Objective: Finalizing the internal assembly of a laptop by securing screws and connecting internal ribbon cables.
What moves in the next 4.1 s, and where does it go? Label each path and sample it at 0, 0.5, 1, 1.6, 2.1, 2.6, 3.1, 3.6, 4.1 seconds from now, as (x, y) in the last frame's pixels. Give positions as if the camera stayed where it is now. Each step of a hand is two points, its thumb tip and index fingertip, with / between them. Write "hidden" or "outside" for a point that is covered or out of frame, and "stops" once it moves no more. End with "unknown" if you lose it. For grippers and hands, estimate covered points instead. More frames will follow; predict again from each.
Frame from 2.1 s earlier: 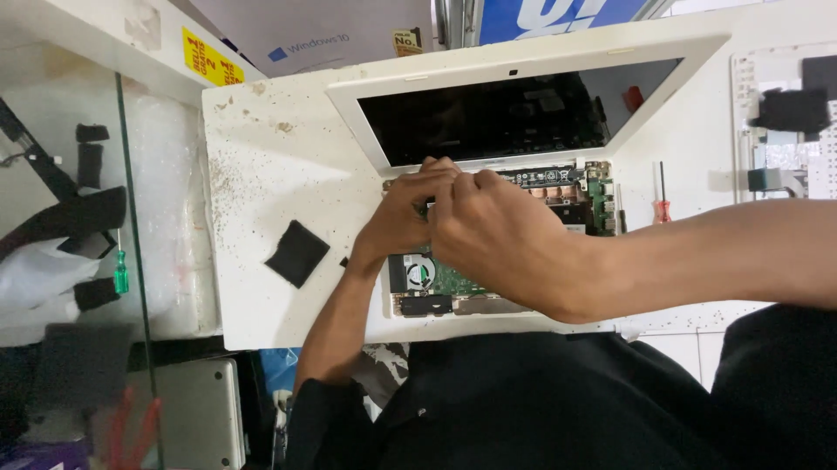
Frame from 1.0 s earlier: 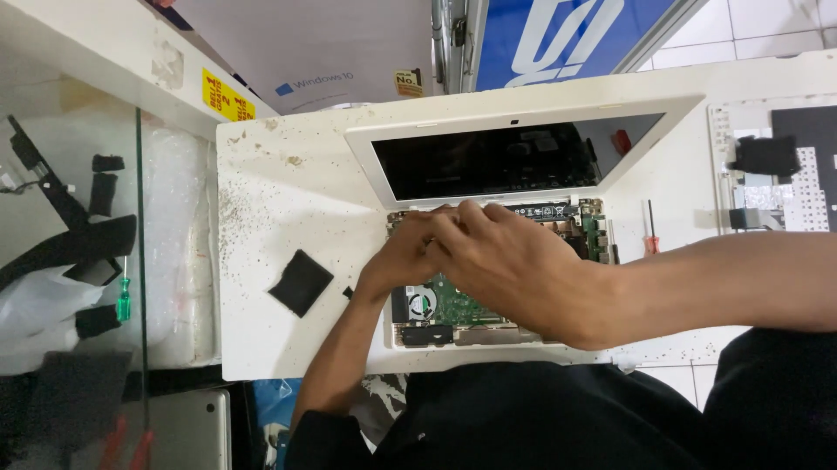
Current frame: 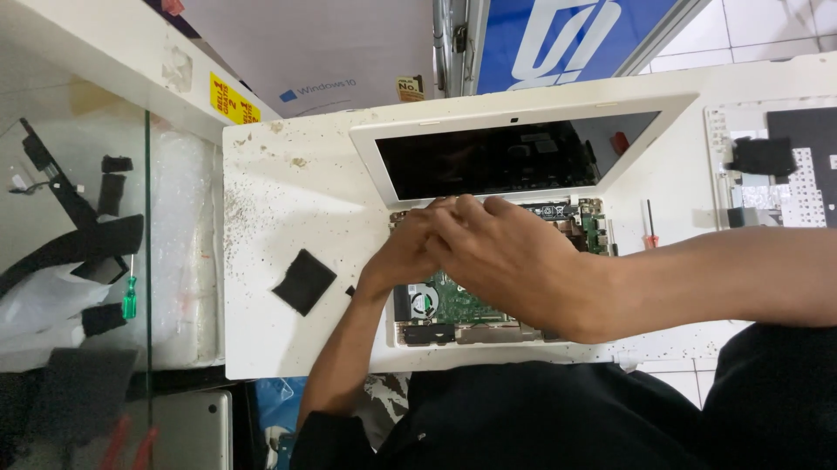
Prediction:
yellow-handled screwdriver: hidden hidden hidden hidden hidden (561, 284) (707, 267) (705, 254) (686, 238)
left hand: (477, 248)/(481, 236) (483, 246)/(488, 243) (454, 238)/(472, 223) (449, 251)/(457, 244) (459, 251)/(455, 250) (473, 250)/(472, 244) (478, 250)/(477, 226) (445, 248)/(460, 234) (440, 251)/(457, 243)
right hand: (477, 250)/(457, 235) (490, 246)/(494, 255) (489, 246)/(490, 250) (487, 254)/(492, 264) (487, 256)/(496, 271) (613, 294)/(585, 276) (725, 280)/(718, 251) (714, 264)/(723, 247) (698, 245)/(698, 232)

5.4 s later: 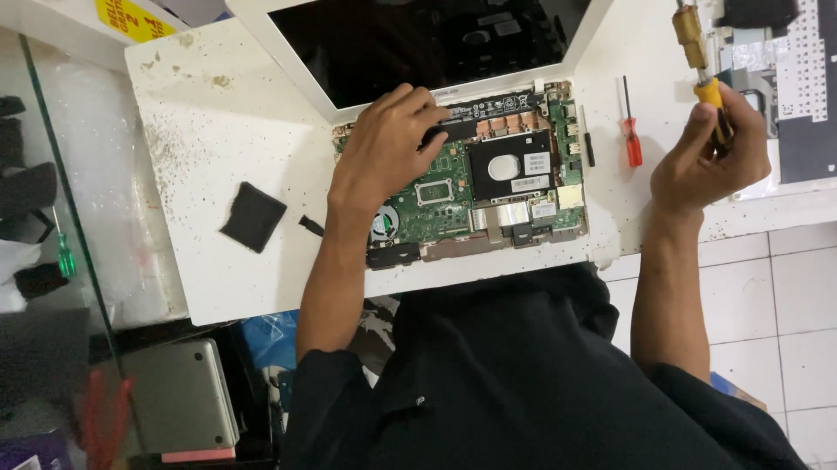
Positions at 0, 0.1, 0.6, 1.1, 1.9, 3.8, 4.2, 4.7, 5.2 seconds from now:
yellow-handled screwdriver: (705, 86) (701, 86) (702, 89) (559, 158) (563, 174) (718, 102) (657, 120) (660, 117) (655, 123)
small black brush: (315, 228) (315, 228) (315, 228) (315, 228) (315, 228) (316, 226) (482, 203) (594, 210) (574, 218)
left hand: (443, 133)/(443, 115) (440, 134)/(444, 117) (400, 140)/(408, 134) (356, 215)/(333, 241) (364, 246)/(380, 209) (319, 221)/(320, 219) (490, 208)/(488, 190) (583, 202)/(603, 195) (572, 218)/(572, 189)
right hand: (714, 106)/(716, 90) (708, 105)/(714, 92) (703, 109)/(706, 95) (557, 174)/(560, 148) (553, 184)/(558, 161) (719, 119)/(701, 127) (679, 126)/(680, 121) (678, 136)/(693, 112) (576, 214)/(574, 204)

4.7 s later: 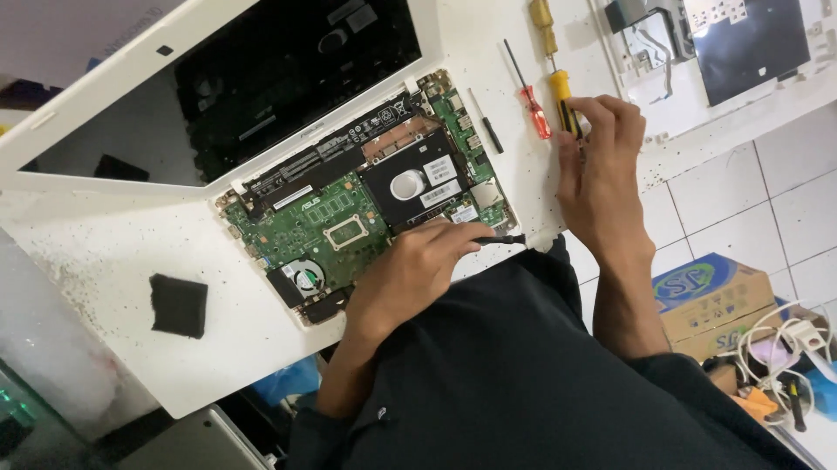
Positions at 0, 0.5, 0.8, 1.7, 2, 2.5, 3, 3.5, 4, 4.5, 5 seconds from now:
small black brush: (494, 240) (464, 269) (469, 204) hidden hidden hidden hidden (215, 288) (171, 288) (182, 285) hidden
left hand: (475, 244)/(494, 230) (460, 279)/(449, 249) (353, 280)/(340, 259) (222, 304)/(218, 294) (203, 317)/(195, 308) (172, 335)/(167, 323) (160, 335)/(155, 321) (162, 334)/(156, 322) (159, 336)/(155, 326) (158, 330)/(156, 318) (168, 318)/(164, 306)
right hand: (564, 133)/(573, 101) (463, 272)/(462, 256) (452, 233)/(439, 209) (314, 344)/(326, 330) (290, 333)/(297, 323) (273, 334)/(274, 325) (229, 373)/(239, 362) (198, 313)/(208, 304) (163, 310)/(172, 310) (170, 299)/(161, 301) (166, 280)/(171, 277)

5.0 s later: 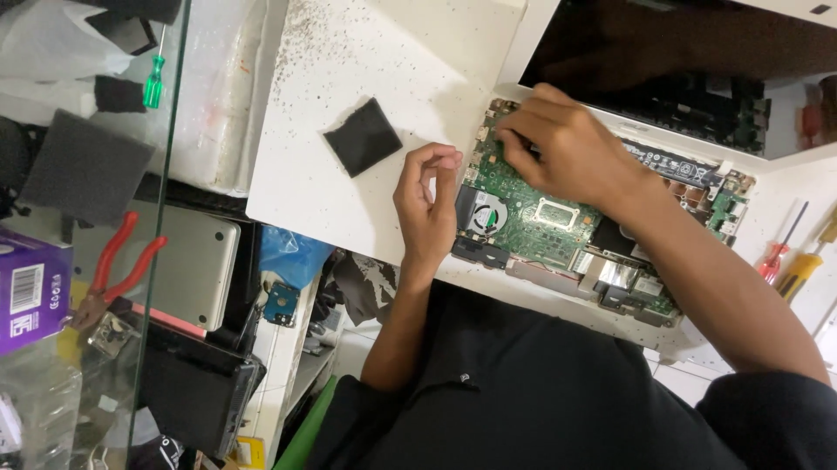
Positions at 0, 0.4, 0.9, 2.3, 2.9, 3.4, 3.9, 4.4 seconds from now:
small black brush: hidden hidden hidden hidden hidden hidden (618, 189) (743, 227)
white laptop with exposed motherboard: (620, 149) (620, 149) (626, 153) (618, 174) (634, 173) stops
left hand: (453, 161)/(455, 149) (473, 159)/(471, 142) (479, 44)/(515, 57) (489, 68)/(504, 92) (557, 197)/(575, 171) (590, 189)/(585, 179) (596, 190)/(570, 183) (599, 212)/(570, 201)
right hand: (493, 136)/(492, 137) (490, 135)/(484, 132) (559, 167)/(555, 155) (543, 193)/(545, 196) (537, 220)/(541, 222) (539, 225)/(539, 226) (597, 195)/(595, 181) (721, 229)/(725, 222)

